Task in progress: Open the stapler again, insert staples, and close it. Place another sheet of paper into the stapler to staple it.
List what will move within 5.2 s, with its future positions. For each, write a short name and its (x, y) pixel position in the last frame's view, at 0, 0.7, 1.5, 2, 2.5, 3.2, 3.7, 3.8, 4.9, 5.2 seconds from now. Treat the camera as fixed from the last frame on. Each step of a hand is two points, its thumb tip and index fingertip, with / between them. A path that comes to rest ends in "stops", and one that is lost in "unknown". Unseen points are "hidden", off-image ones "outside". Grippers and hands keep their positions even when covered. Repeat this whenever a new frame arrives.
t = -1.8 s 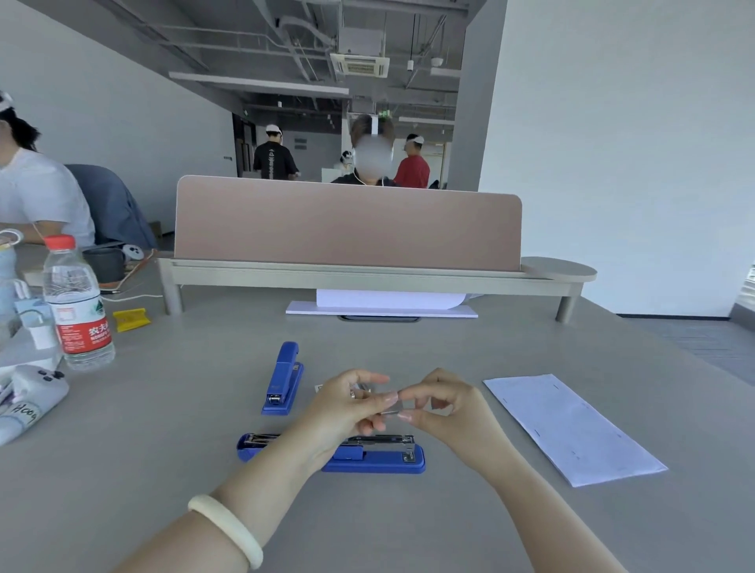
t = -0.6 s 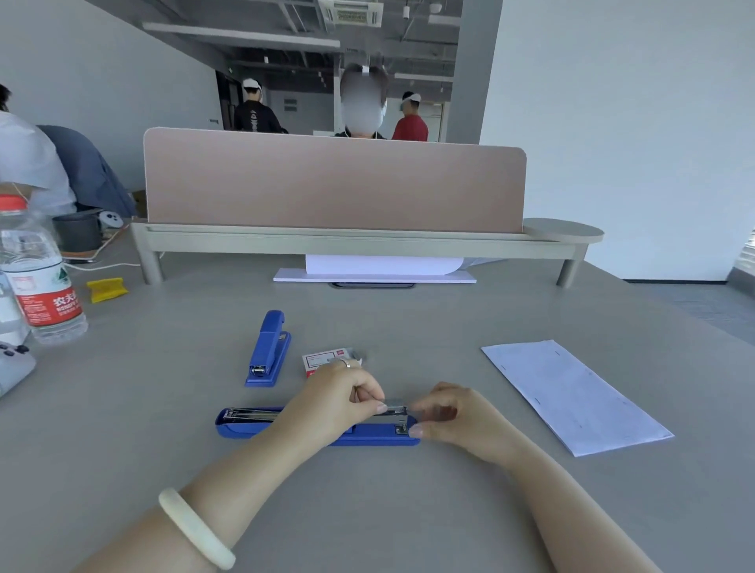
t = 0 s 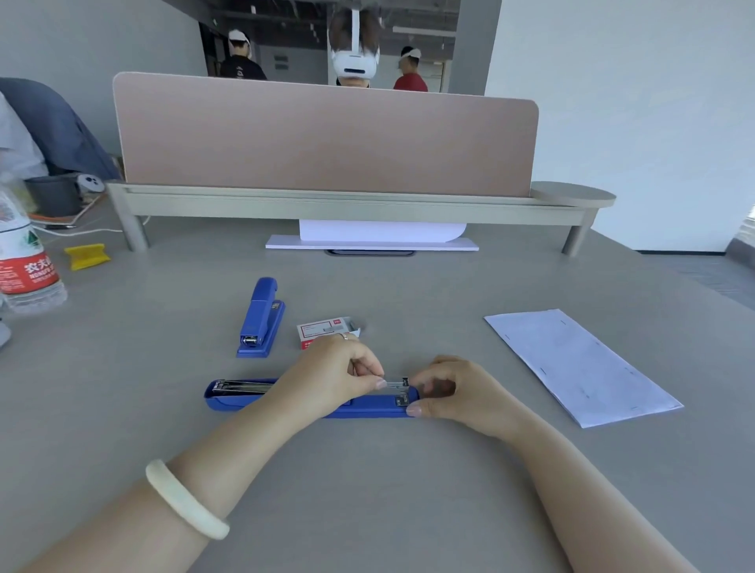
blue stapler: (352, 405) (342, 404) (331, 397) (331, 397) (330, 397) (345, 391) (361, 389) (363, 390) (379, 386) (378, 386)
white sheet of paper: (578, 364) (578, 364) (578, 364) (578, 364) (578, 364) (578, 364) (578, 364) (578, 364) (605, 368) (546, 324)
left hand: (387, 382)/(384, 379) (367, 388)/(369, 366) (264, 408)/(269, 388) (258, 411)/(261, 383) (260, 374)/(253, 347) (340, 346)/(342, 321) (383, 367)/(397, 343) (387, 369)/(398, 343) (386, 389)/(393, 340) (384, 390)/(392, 344)
right hand: (405, 412)/(401, 395) (405, 411)/(401, 394) (377, 410)/(370, 386) (405, 399)/(402, 378) (407, 412)/(407, 399) (407, 408)/(404, 392) (406, 409)/(404, 393) (406, 409)/(404, 392) (554, 358)/(553, 369) (587, 306)/(589, 311)

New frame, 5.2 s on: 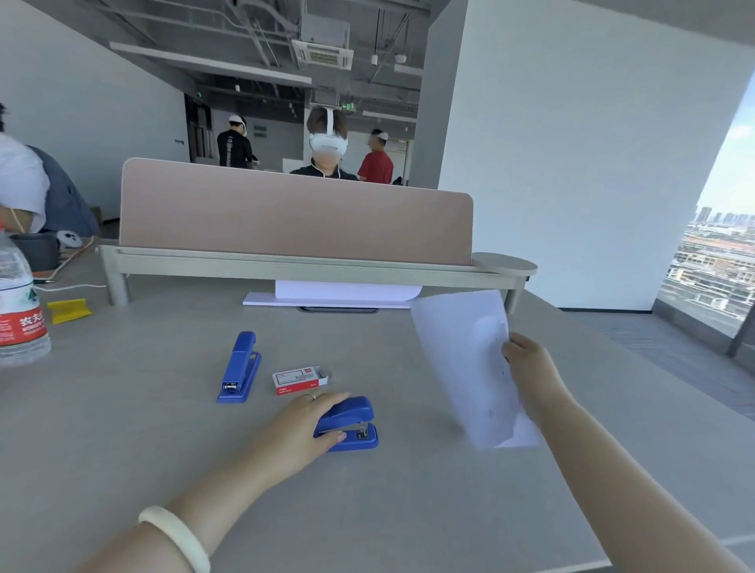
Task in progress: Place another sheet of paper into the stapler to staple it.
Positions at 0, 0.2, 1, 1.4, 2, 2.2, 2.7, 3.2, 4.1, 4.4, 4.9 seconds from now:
blue stapler: (342, 424) (342, 424) (340, 434) (338, 436) (338, 441) (338, 441) (341, 456) (346, 451) (321, 443) (323, 419) (363, 397)
white sheet of paper: (474, 369) (444, 390) (422, 422) (411, 420) (406, 421) (405, 420) (403, 421) (402, 421) (403, 417) (406, 396) (453, 372)
left hand: (347, 425)/(355, 386) (346, 425)/(353, 383) (340, 429)/(359, 398) (348, 435)/(364, 403) (385, 367)/(387, 370) (388, 372)/(382, 379) (388, 398)/(384, 374) (390, 382)/(389, 358) (309, 440)/(323, 414) (312, 421)/(321, 375) (373, 332)/(360, 313)
right hand: (502, 354)/(500, 357) (478, 385)/(489, 390) (465, 415)/(472, 403) (442, 397)/(451, 382) (420, 402)/(415, 386) (422, 402)/(415, 388) (422, 402)/(415, 389) (421, 402)/(414, 387) (399, 467)/(398, 425) (430, 417)/(445, 442) (480, 364)/(491, 386)

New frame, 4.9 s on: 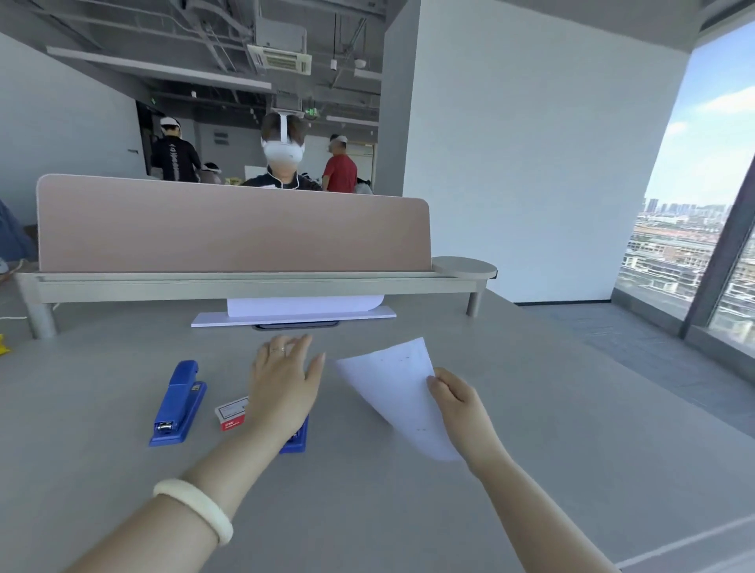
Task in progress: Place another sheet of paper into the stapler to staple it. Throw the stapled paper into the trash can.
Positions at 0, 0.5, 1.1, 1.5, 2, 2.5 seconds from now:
white sheet of paper: (403, 393) (376, 416) (357, 464) (378, 467) (547, 503) outside
left hand: (321, 354)/(308, 333) (362, 307)/(358, 332) (305, 289)/(319, 318) (369, 302)/(347, 332) (524, 409)/(518, 430) outside
right hand: (433, 381)/(445, 403) (423, 320)/(428, 357) (457, 291)/(487, 393) (475, 292)/(508, 380) (664, 384)/(652, 427) outside

